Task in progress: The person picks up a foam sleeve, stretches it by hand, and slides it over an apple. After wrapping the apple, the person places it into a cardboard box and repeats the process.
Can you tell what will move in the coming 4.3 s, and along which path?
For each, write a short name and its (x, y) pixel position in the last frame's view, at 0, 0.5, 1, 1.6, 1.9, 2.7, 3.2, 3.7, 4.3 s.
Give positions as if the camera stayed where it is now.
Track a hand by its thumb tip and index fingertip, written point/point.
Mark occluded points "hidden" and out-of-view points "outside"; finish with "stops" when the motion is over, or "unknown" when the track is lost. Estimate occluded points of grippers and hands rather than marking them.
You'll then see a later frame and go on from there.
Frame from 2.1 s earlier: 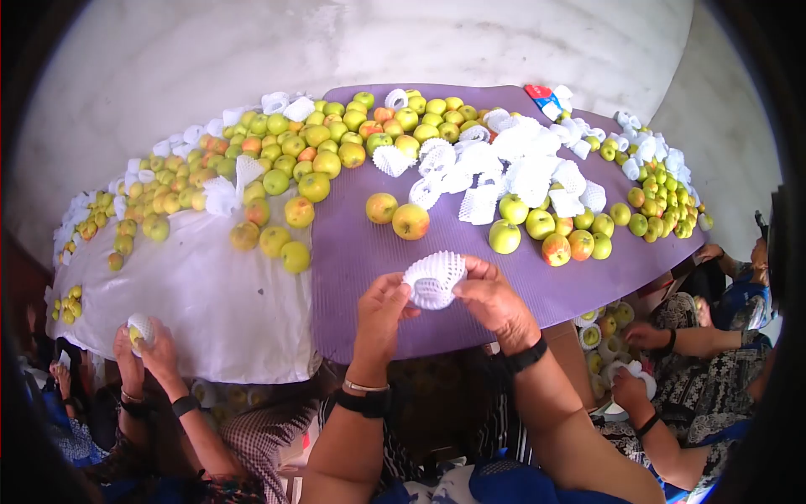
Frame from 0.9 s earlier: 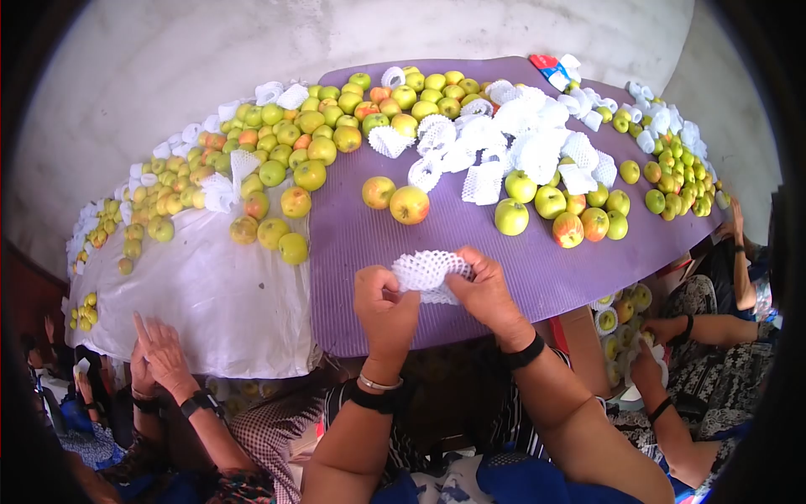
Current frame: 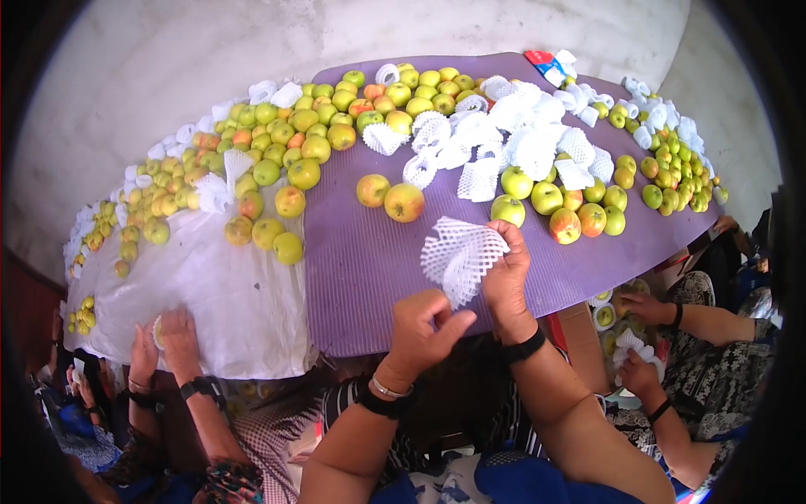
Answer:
white foam net sleeve: (461, 258) (420, 271) (411, 272) (424, 270) (407, 282) (395, 317) (415, 324) (441, 324) (435, 288)
left hand: (464, 316)/(443, 321) (391, 268)/(389, 264) (390, 273)/(385, 269) (389, 290)/(374, 255) (426, 288)/(407, 248) (357, 274)/(376, 294) (339, 327)/(380, 354) (391, 332)/(414, 365) (407, 287)/(413, 285)
right hand: (490, 258)/(485, 228) (465, 274)/(452, 246) (440, 313)/(433, 250) (422, 304)/(421, 270) (402, 321)/(402, 291) (389, 332)/(389, 324) (396, 314)/(416, 315) (416, 312)/(435, 315) (441, 292)/(452, 290)

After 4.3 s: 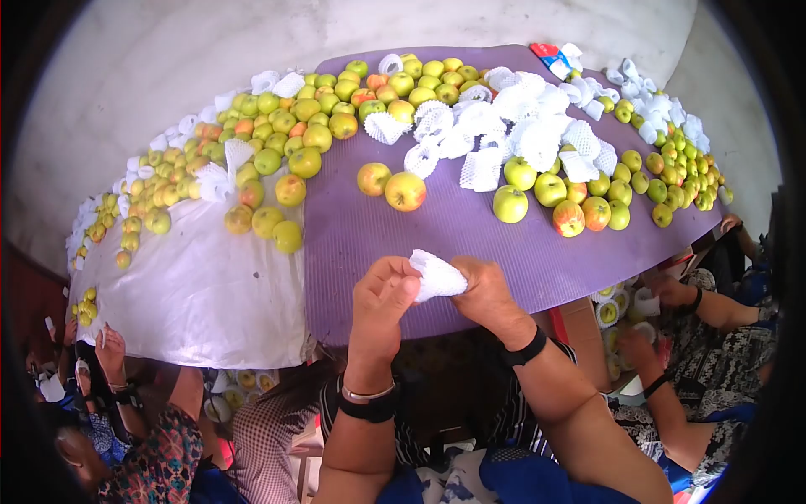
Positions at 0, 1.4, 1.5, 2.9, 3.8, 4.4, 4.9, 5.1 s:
white foam net sleeve: (436, 277) (370, 257) (356, 252) (382, 254) (409, 242) (415, 257) (409, 244) (412, 246)
green apple: (510, 204) (513, 217) (512, 220) (423, 270) (436, 255) (425, 279) (410, 263) (415, 264)
left hand: (406, 274)/(412, 272) (349, 265)/(344, 263) (344, 266)/(336, 266) (385, 265)/(381, 262) (430, 283)/(415, 263) (428, 286)/(408, 256) (409, 272)/(387, 247) (411, 272)/(390, 247)
right hand: (442, 282)/(453, 280) (504, 232)/(521, 199) (500, 233)/(515, 201) (440, 285)/(414, 248) (429, 277)/(448, 230) (435, 268)/(429, 248) (438, 260)/(436, 239) (444, 256)/(442, 242)

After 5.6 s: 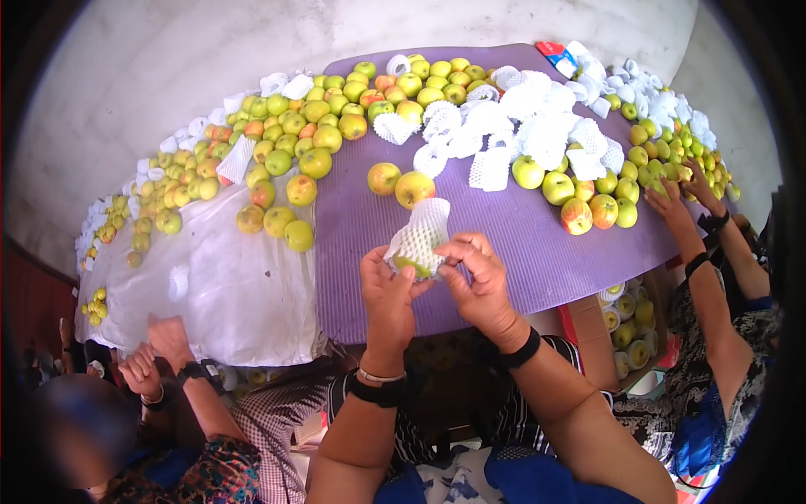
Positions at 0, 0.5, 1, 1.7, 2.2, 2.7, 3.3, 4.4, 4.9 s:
white foam net sleeve: (421, 237) (429, 255) (434, 259) (423, 252) (408, 256) (424, 265) (431, 277) (429, 307) (435, 361)
green apple: (416, 257) (422, 262) (426, 265) (419, 258) (410, 254) (430, 267) (431, 278) (430, 312) (438, 366)
left hand: (410, 266)/(393, 246) (416, 270)/(404, 246) (421, 273)/(405, 243) (410, 267)/(405, 244) (379, 266)/(404, 239) (396, 266)/(413, 237) (394, 268)/(415, 246) (400, 267)/(422, 269) (333, 257)/(388, 262)
right hand: (447, 269)/(440, 251) (469, 236)/(477, 218) (456, 246)/(452, 234) (429, 280)/(425, 264) (423, 300)/(432, 293) (450, 261)/(452, 242) (466, 242)/(454, 244) (446, 317)/(428, 276) (451, 364)/(425, 327)

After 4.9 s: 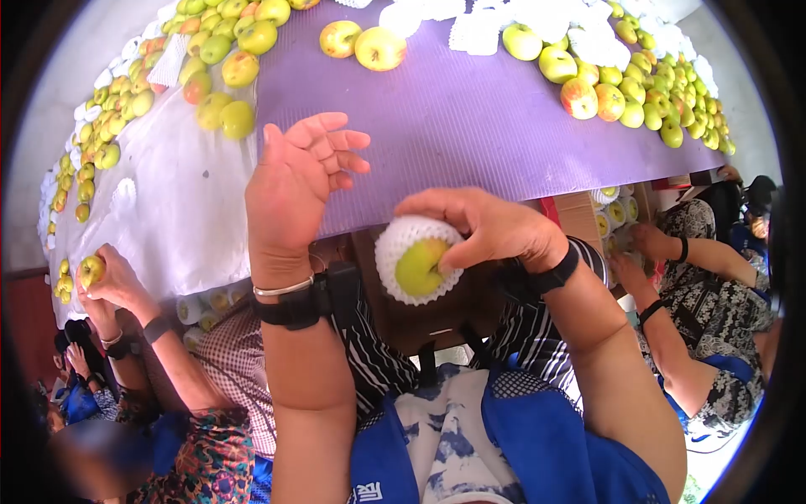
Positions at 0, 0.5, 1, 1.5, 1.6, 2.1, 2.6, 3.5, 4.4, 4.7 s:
white foam net sleeve: (418, 258) (425, 297) (408, 315) (403, 316) (403, 314) hidden hidden hidden hidden hidden
green apple: (422, 265) (425, 297) (408, 315) (403, 316) (403, 314) hidden hidden hidden hidden hidden
white foam net sleeve: (475, 33) (475, 33) (475, 33) (475, 33) (475, 33) (475, 33) (475, 33) (381, 128) (410, 129) (392, 143)
left hand: (265, 121)/(345, 122) (248, 143)/(317, 136) (235, 151)/(310, 140) (260, 143)/(333, 141) (265, 145)/(335, 142) (306, 139)/(342, 137) (293, 135)/(321, 135) (353, 128)/(359, 117) (397, 125)/(375, 77) (377, 126)/(370, 104)
right hand: (440, 262)/(401, 211) (425, 299)/(426, 281) (414, 318)/(406, 311) (402, 316)/(406, 308) (402, 309)/(406, 303) (402, 302)/(405, 293) (423, 204)/(421, 192) (396, 152)/(407, 130) (462, 97)/(451, 86) (414, 153)/(452, 68)

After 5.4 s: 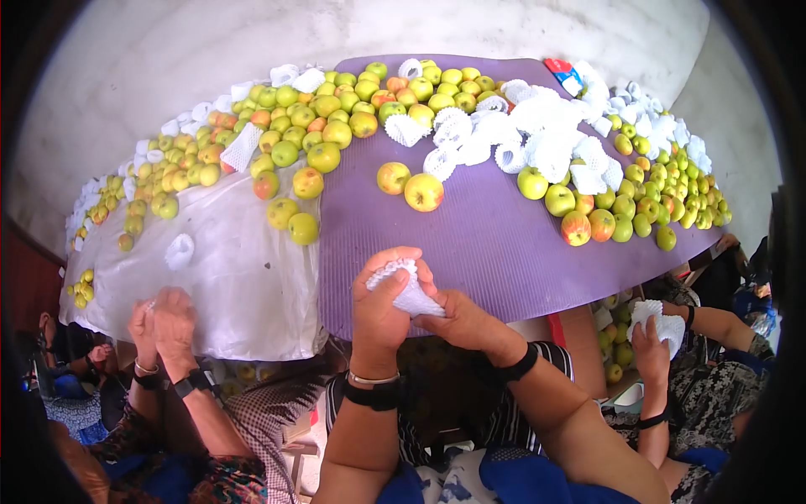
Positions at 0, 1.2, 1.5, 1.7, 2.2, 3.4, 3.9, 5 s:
white foam net sleeve: (407, 287) (434, 294) (424, 297) (425, 293) (313, 259) (361, 258) (407, 255) (456, 241)
yellow-red apple: (423, 193) (423, 193) (423, 193) (423, 193) (423, 193) (431, 278) (442, 288) (481, 263)
left hand: (405, 270)/(415, 252) (386, 280)/(405, 269) (410, 303)/(415, 269) (408, 306)/(412, 275) (298, 267)/(298, 258) (352, 259)/(345, 258) (404, 267)/(393, 268) (461, 280)/(455, 278)
right hand: (416, 323)/(405, 308) (426, 292)/(441, 294) (426, 289)/(442, 289) (424, 291)/(441, 289) (430, 207)/(434, 188) (442, 303)/(417, 263) (467, 304)/(425, 256) (471, 282)/(484, 244)

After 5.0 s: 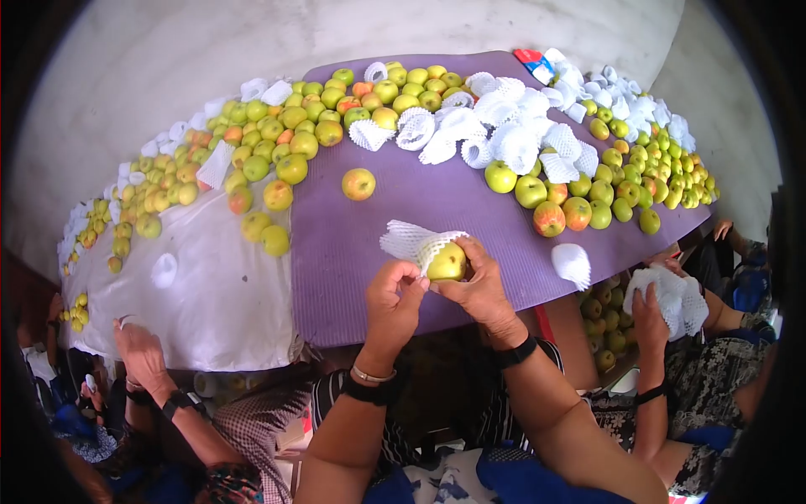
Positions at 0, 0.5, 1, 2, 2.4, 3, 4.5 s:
white foam net sleeve: (416, 243) (411, 242) (411, 247) (409, 252) (398, 249) (421, 263) (402, 259)
yellow-red apple: (446, 262) (415, 264) (413, 270) (407, 270) (394, 265) (409, 273) (399, 266)
left hand: (423, 281)/(417, 280) (406, 271)/(393, 248) (415, 279)/(394, 251) (407, 277)/(394, 253) (387, 280)/(386, 248) (420, 287)/(398, 252) (378, 281)/(383, 248)
right hand: (435, 283)/(448, 243) (438, 275)/(447, 242) (447, 263)/(447, 261) (441, 275)/(442, 263) (416, 297)/(419, 280) (464, 250)/(466, 238) (408, 290)/(395, 279)

